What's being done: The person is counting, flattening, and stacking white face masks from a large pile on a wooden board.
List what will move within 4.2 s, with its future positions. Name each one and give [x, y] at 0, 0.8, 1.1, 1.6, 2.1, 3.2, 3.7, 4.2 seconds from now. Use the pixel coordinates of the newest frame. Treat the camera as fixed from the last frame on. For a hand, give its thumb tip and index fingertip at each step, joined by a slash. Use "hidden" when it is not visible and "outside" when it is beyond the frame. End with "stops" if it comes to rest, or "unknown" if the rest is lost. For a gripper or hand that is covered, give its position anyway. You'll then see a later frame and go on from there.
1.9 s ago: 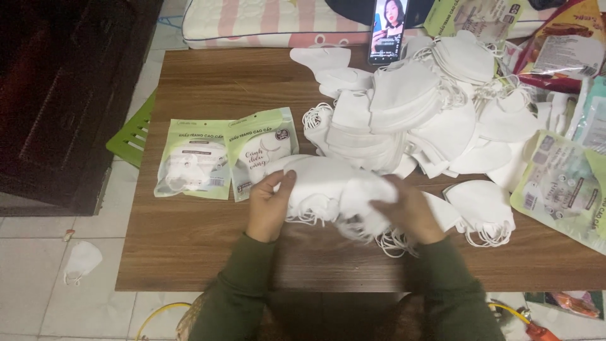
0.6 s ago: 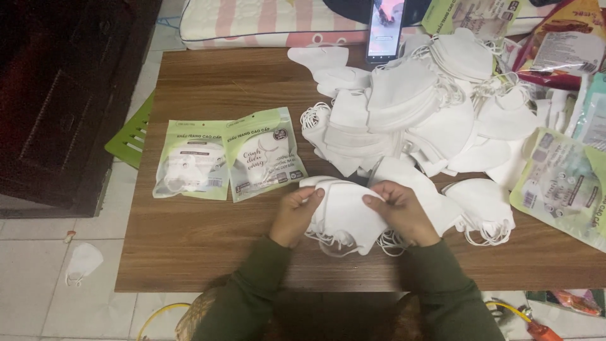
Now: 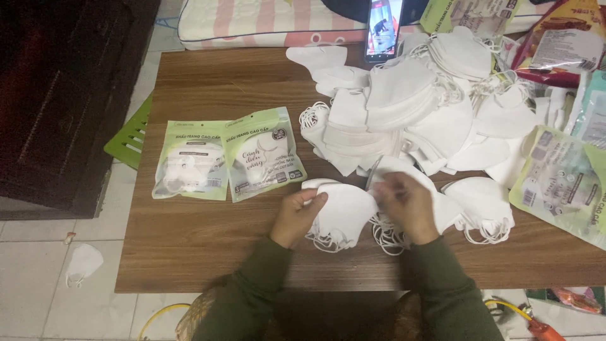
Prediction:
stack of white face masks: [341, 210] [340, 211] [340, 211] [338, 210] [339, 212] [314, 193] [300, 186] [317, 192]
white face mask: hidden [394, 185] [394, 183] [401, 176] [354, 216] hidden hidden hidden
left hand: [327, 195]/[331, 194] [326, 195]/[331, 194] [327, 195]/[331, 195] [327, 196]/[331, 195] [330, 195]/[335, 197] [292, 185]/[304, 176] [275, 174]/[281, 161] [303, 183]/[307, 175]
right hand: [368, 188]/[377, 182] [400, 189]/[414, 163] [407, 187]/[415, 168] [426, 165]/[432, 166] [368, 198]/[368, 195] [347, 189]/[344, 190] [324, 215]/[333, 199] [416, 189]/[428, 165]

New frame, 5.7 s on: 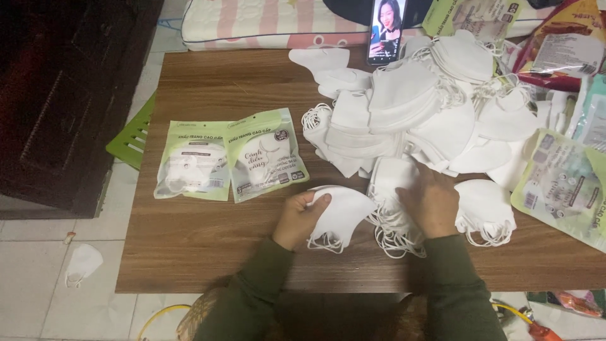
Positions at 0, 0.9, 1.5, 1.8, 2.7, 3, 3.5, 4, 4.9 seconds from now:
stack of white face masks: [339, 212] [331, 209] [344, 216] [344, 213] [337, 209] [331, 208] [342, 211] [346, 212] [328, 203]
white face mask: [396, 185] [384, 192] [350, 218] hidden hidden hidden hidden hidden hidden
white face mask: hidden hidden [412, 187] [412, 187] [393, 180] [394, 183] [354, 215] [352, 214] hidden
white face mask: hidden hidden hidden hidden hidden hidden [415, 193] [415, 193] [380, 195]
left hand: [334, 193]/[335, 196] [321, 190]/[326, 193] [333, 194]/[341, 206] [328, 192]/[337, 199] [323, 187]/[331, 193] [319, 186]/[326, 192] [322, 186]/[331, 192] [321, 186]/[336, 198] [314, 182]/[324, 187]
right hand: [399, 192]/[418, 166] [396, 183]/[401, 176] [358, 206]/[361, 201] [365, 197]/[370, 189] [416, 172]/[420, 169] [422, 173]/[425, 168] [367, 196]/[367, 191] [361, 196]/[362, 191] [403, 182]/[404, 174]

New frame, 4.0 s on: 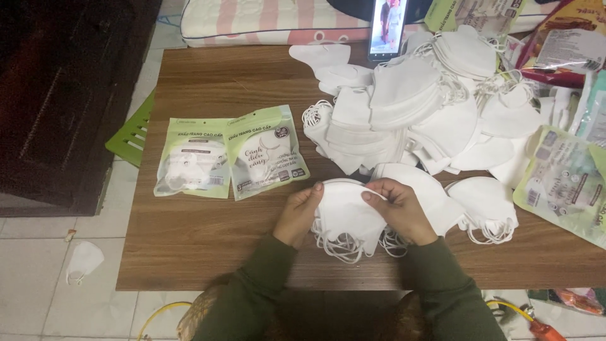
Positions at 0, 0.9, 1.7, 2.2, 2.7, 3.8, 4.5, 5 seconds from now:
stack of white face masks: [347, 210] [329, 202] [344, 208] [341, 210] [335, 209] [345, 213] [343, 210] [341, 209]
white face mask: [417, 190] [381, 193] hidden hidden hidden hidden hidden hidden
white face mask: hidden hidden [396, 189] [398, 190] [388, 196] [349, 210] hidden hidden
left hand: [321, 184]/[337, 196] [314, 180]/[324, 185] [330, 188]/[335, 190] [333, 192]/[336, 192] [329, 190]/[334, 192] [333, 199]/[329, 173] [328, 198]/[339, 191] [331, 198]/[338, 191]
right hand: [362, 194]/[363, 189] [404, 180]/[405, 172] [398, 184]/[412, 166] [410, 184]/[419, 171] [402, 183]/[405, 176] [353, 207]/[356, 190] [401, 193]/[411, 163] [406, 177]/[412, 172]

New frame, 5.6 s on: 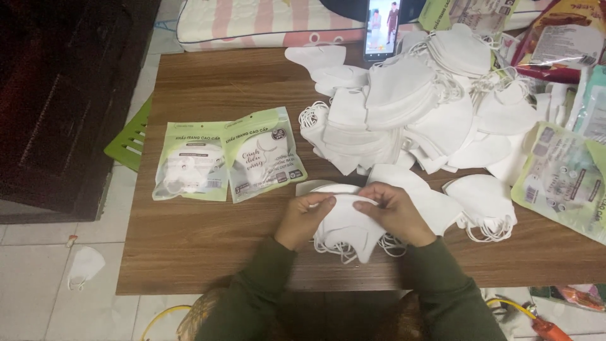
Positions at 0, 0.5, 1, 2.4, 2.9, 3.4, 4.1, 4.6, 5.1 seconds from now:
white face mask: [415, 191] [415, 191] [390, 189] [355, 221] hidden hidden hidden hidden hidden
white face mask: hidden hidden hidden [403, 194] [403, 194] [394, 174] [351, 216] hidden hidden
left hand: [333, 198]/[337, 195] [328, 194]/[332, 193] [322, 192]/[326, 192] [332, 198]/[332, 197] [325, 194]/[327, 194] [321, 191]/[320, 191] [324, 190]/[330, 192] [323, 195]/[323, 193] [326, 196]/[325, 194]
right hand: [353, 208]/[354, 200] [399, 194]/[408, 168] [408, 173]/[411, 167] [359, 202]/[360, 198] [401, 194]/[412, 172] [422, 167]/[427, 162] [362, 200]/[361, 197] [378, 195]/[380, 188] [412, 198]/[405, 178]

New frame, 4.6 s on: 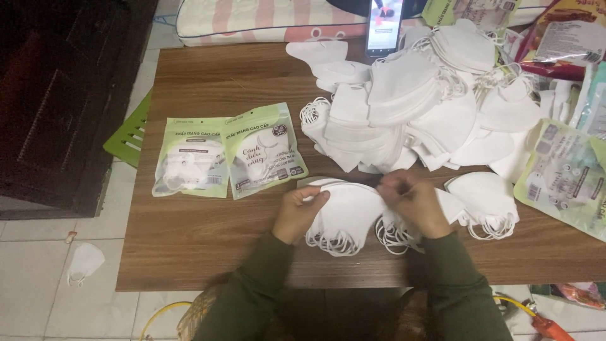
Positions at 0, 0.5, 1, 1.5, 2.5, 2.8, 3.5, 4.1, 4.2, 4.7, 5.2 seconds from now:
stack of white face masks: [346, 211] [345, 212] [345, 213] [342, 212] [340, 204] [336, 215] [346, 225] [350, 216] [350, 210] [344, 208] [336, 209]
white face mask: hidden [399, 203] [399, 203] [399, 203] [393, 219] [369, 230] [356, 229] hidden hidden hidden hidden
white face mask: hidden hidden hidden hidden hidden hidden hidden hidden hidden [410, 203] [385, 222]
left hand: [323, 192]/[323, 190] [326, 194]/[326, 191] [326, 194]/[326, 192] [327, 194]/[327, 193] [323, 186]/[327, 185] [337, 193]/[343, 192] [346, 205]/[351, 200] [340, 209]/[353, 204] [334, 202]/[345, 196] [332, 200]/[341, 193] [345, 201]/[345, 196]
right hand: [379, 192]/[381, 185] [413, 196]/[406, 176] [401, 200]/[404, 182] [404, 198]/[404, 186] [390, 191]/[390, 181] [368, 209]/[367, 196] [349, 206]/[354, 195] [360, 207]/[360, 193] [382, 192]/[385, 180] [422, 197]/[421, 174] [381, 204]/[382, 190]

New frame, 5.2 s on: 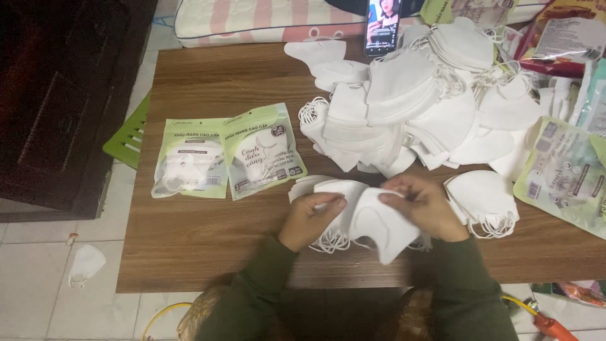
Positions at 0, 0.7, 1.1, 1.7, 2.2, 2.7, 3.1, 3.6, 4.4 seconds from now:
stack of white face masks: [335, 208] [344, 208] [344, 207] [340, 204] [340, 204] [335, 211] [346, 220] [346, 210] [346, 210]
white face mask: hidden [408, 206] [408, 206] [408, 206] [407, 204] [372, 223] [363, 226] hidden hidden
left hand: [344, 200]/[344, 195] [332, 196]/[337, 197] [329, 194]/[336, 197] [322, 189]/[329, 189] [322, 191]/[329, 192] [338, 197]/[344, 198] [348, 203]/[352, 204] [331, 195]/[337, 196] [331, 195]/[336, 196]
right hand: [380, 203]/[381, 189] [415, 205]/[415, 173] [426, 200]/[416, 185] [417, 193]/[411, 178] [413, 199]/[414, 187] [368, 212]/[369, 202] [356, 210]/[357, 204] [418, 204]/[420, 181] [417, 203]/[421, 189]

